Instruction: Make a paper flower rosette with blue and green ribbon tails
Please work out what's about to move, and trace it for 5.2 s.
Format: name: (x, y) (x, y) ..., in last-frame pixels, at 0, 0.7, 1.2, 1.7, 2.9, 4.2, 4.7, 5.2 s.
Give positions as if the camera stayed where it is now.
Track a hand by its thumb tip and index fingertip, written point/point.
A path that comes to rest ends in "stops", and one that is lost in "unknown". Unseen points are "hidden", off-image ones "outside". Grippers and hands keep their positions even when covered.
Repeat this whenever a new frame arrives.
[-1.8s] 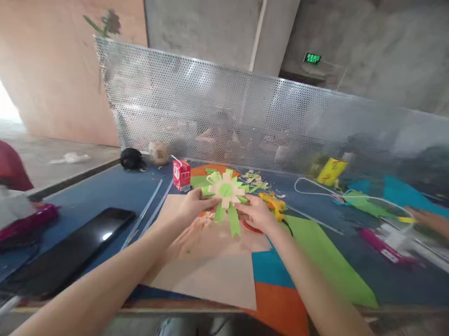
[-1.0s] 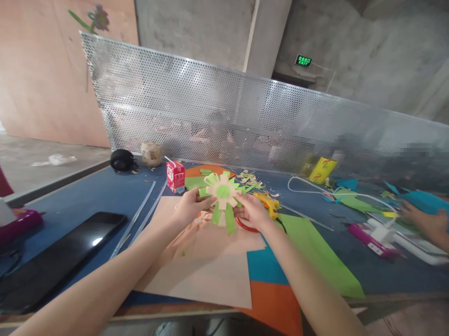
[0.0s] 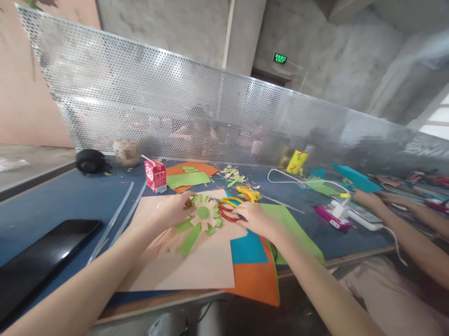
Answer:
blue paper sheet: (248, 247) (248, 247) (248, 247) (248, 247) (252, 232) (273, 132) (260, 176) (199, 180)
left hand: (194, 208)/(196, 201) (264, 260)/(247, 224) (290, 311)/(304, 312) outside/(299, 332) (251, 277)/(255, 235) (229, 219)/(245, 221) (219, 196)/(230, 192) (176, 179)/(162, 165)
right hand: (238, 221)/(231, 217) (235, 209)/(231, 209) (237, 209)/(233, 208) (239, 209)/(233, 209) (261, 226)/(249, 225) (289, 108)/(284, 103) unknown

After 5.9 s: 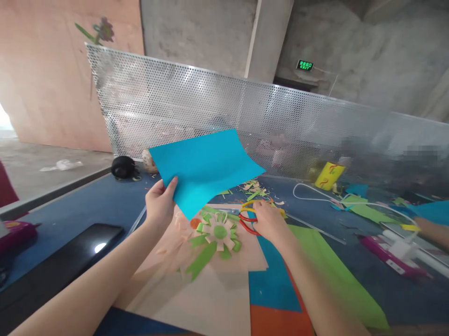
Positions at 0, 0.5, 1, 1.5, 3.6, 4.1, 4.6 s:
blue paper sheet: (203, 169) (194, 160) (199, 186) (209, 212) (207, 215) (209, 204) (212, 205)
red and yellow scissors: (246, 214) (254, 214) (253, 231) (264, 241) (271, 234) (272, 227) (286, 220)
left hand: (177, 177)/(176, 176) (184, 181)/(179, 173) (197, 192)/(191, 182) (192, 229)/(169, 204) (214, 255)/(219, 251) (173, 190)/(163, 210) (199, 208)/(198, 210)
right hand: (255, 221)/(253, 211) (253, 216)/(254, 225) (259, 232)/(262, 246) (256, 238)/(269, 259) (260, 217)/(268, 273) (274, 206)/(271, 257) (292, 201)/(282, 248)

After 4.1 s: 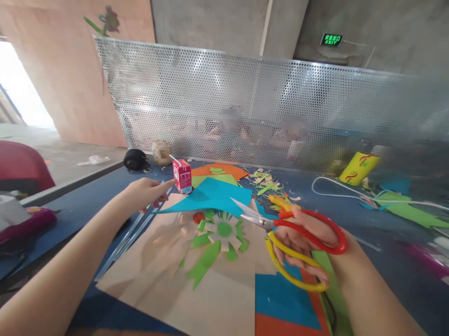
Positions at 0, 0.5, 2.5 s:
blue paper sheet: (213, 197) (215, 198) (218, 183)
red and yellow scissors: (281, 231) (294, 222) (309, 188)
left hand: (174, 182)/(165, 202) (201, 201)/(201, 202) (172, 164)/(183, 168)
right hand: (287, 202)/(281, 261) (310, 196)/(296, 253) (282, 185)/(292, 185)

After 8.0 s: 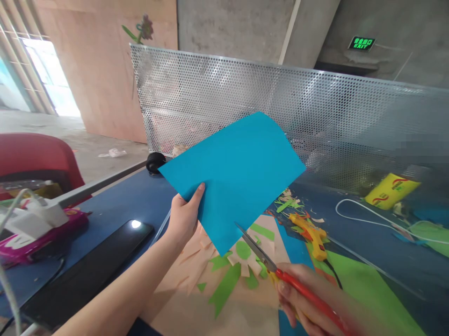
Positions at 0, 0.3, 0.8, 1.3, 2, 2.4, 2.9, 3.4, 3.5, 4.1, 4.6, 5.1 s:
blue paper sheet: (235, 177) (236, 177) (236, 177) (237, 177) (239, 178) (240, 179) (240, 179) (241, 180) (242, 182) (244, 182) (246, 183) (247, 185)
red and yellow scissors: (277, 273) (277, 273) (276, 272) (274, 271) (270, 270) (269, 270) (267, 268) (266, 266) stops
left hand: (204, 183)/(203, 180) (204, 183)/(203, 177) (204, 184)/(203, 178) (206, 184)/(207, 182) (206, 185)/(208, 186) (207, 185)/(209, 186) (208, 185)/(209, 184) (208, 188)/(210, 186) (209, 188)/(211, 186) (210, 188)/(211, 186) (211, 191)/(212, 187) (212, 192)/(214, 187)
right hand: (278, 271)/(279, 299) (270, 280)/(278, 296) (267, 272)/(277, 295) (270, 274)/(274, 292) (259, 276)/(268, 290) (259, 274)/(266, 289) (256, 271)/(266, 286) (257, 268)/(265, 283) (254, 271)/(265, 285) (252, 270)/(265, 282) (254, 267)/(262, 281) (253, 264)/(262, 279)

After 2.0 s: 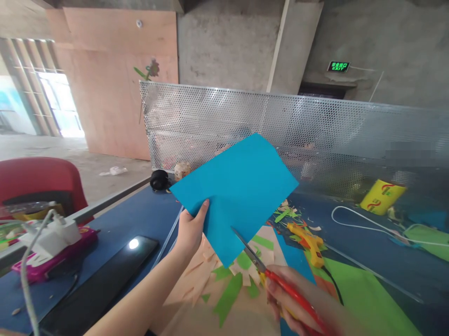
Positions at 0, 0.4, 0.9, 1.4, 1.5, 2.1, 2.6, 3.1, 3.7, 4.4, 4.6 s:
blue paper sheet: (236, 191) (238, 192) (238, 192) (238, 193) (240, 195) (242, 195) (243, 196) (244, 197) stops
red and yellow scissors: (267, 273) (267, 273) (265, 272) (264, 271) (264, 271) (263, 271) (263, 270) (262, 269) (262, 268) stops
left hand: (208, 199)/(210, 200) (209, 199)/(211, 199) (210, 199)/(210, 198) (210, 202)/(212, 200) (211, 202)/(212, 200) (211, 202)/(212, 200) (212, 204)/(213, 200) (214, 205)/(215, 200) (216, 206)/(217, 204) stops
right hand: (257, 278)/(267, 294) (257, 276)/(265, 293) (254, 273)/(265, 291) (255, 271)/(265, 288) (253, 275)/(265, 290) (251, 274)/(265, 287) (253, 271)/(262, 286) (253, 269)/(262, 285) (252, 271)/(259, 282) (251, 268)/(262, 284) (251, 267)/(260, 283)

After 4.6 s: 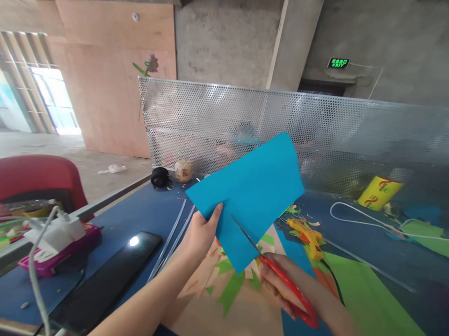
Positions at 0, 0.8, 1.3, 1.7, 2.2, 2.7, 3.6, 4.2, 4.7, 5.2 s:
blue paper sheet: (248, 195) (251, 198) (253, 198) (254, 200) (256, 201) (256, 203) (252, 208) (236, 224) (237, 227) (237, 228)
red and yellow scissors: (262, 259) (262, 258) (261, 256) (261, 256) (260, 255) (258, 255) (255, 256) (253, 253) stops
left hand: (221, 204)/(222, 202) (223, 206)/(224, 202) (225, 207)/(226, 203) (225, 207)/(225, 202) (227, 206)/(226, 203) (228, 207)/(228, 204) (215, 203)/(220, 204) (217, 203)/(220, 202) (219, 205)/(222, 205) (219, 206)/(221, 213)
right hand: (254, 260)/(262, 275) (250, 258)/(255, 271) (252, 254)/(254, 269) unknown

